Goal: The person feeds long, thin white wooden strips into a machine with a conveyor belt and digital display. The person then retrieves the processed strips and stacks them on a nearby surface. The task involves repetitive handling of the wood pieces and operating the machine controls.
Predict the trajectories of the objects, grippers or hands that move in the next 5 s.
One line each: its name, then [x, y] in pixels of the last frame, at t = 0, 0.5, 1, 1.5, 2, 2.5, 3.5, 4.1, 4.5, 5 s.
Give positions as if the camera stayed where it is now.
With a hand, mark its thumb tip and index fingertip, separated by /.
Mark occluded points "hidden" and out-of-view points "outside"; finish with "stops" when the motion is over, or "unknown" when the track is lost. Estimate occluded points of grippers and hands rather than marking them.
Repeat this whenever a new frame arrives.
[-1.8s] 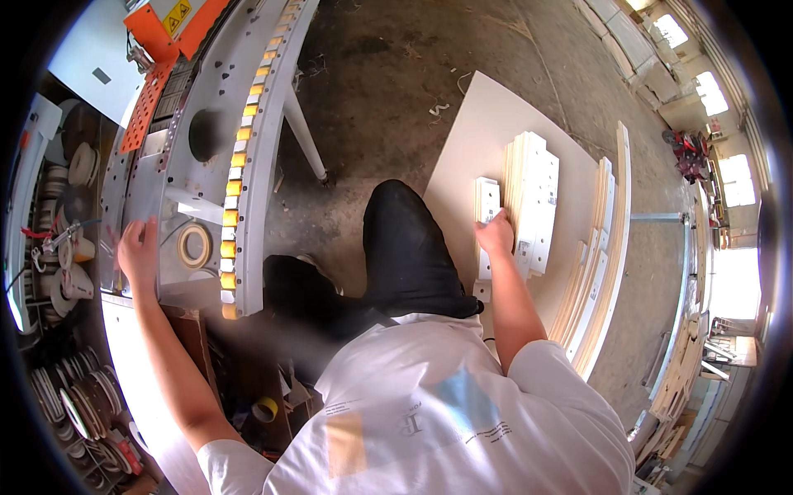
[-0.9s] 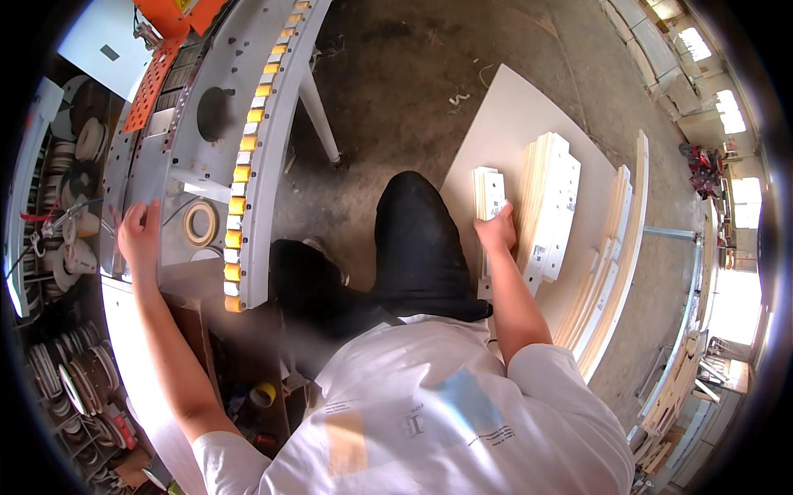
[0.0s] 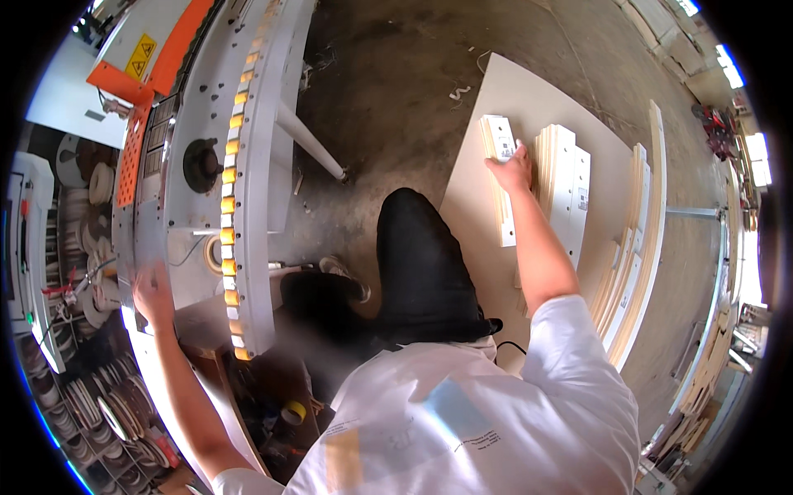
long white wooden strip with holes: [564, 196] [564, 196] [564, 196] [555, 211] [540, 183] [427, 189] [338, 314] [161, 217] [148, 226] [145, 223]
left hand: [156, 262]/[152, 282] [160, 259]/[156, 274] [160, 257]/[157, 272] [160, 257]/[155, 275] [162, 257]/[159, 273] [163, 257]/[160, 270] [273, 324]/[259, 314] [168, 313]/[153, 303] [158, 299]/[147, 293] [156, 278]/[125, 276]
right hand: [489, 160]/[519, 142] [568, 211]/[579, 200] [544, 234]/[561, 223] [523, 267]/[556, 248] [532, 270]/[553, 253] [510, 276]/[524, 272] [461, 295]/[478, 294] [557, 196]/[568, 181] [553, 189]/[581, 177] [550, 189]/[579, 177]

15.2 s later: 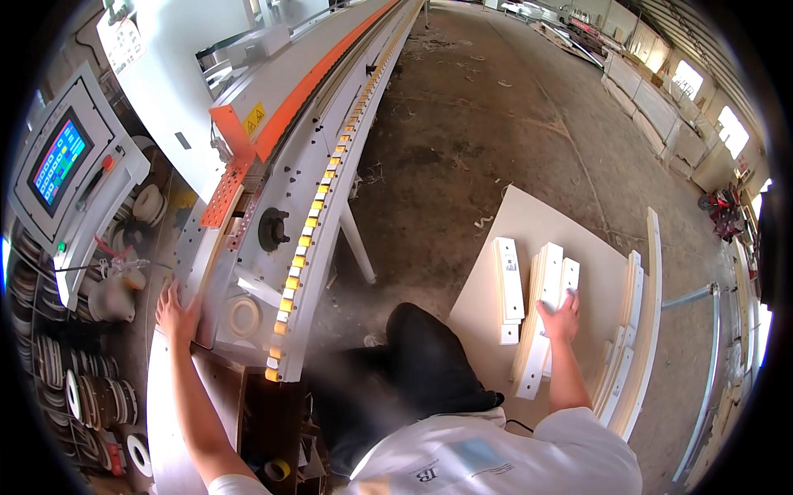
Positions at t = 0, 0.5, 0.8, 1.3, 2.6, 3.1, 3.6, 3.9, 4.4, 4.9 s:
long white wooden strip with holes: [206, 247] [206, 250] [205, 249] [207, 249] [205, 259] [205, 263] [219, 224] [214, 235] hidden hidden
left hand: [195, 297]/[174, 282] [196, 298]/[173, 282] [196, 298]/[174, 282] [197, 297]/[175, 282] [202, 297]/[178, 283] [203, 295]/[178, 286] [218, 243]/[193, 238] [206, 270]/[180, 262] [186, 296]/[168, 289] [187, 293]/[170, 288]

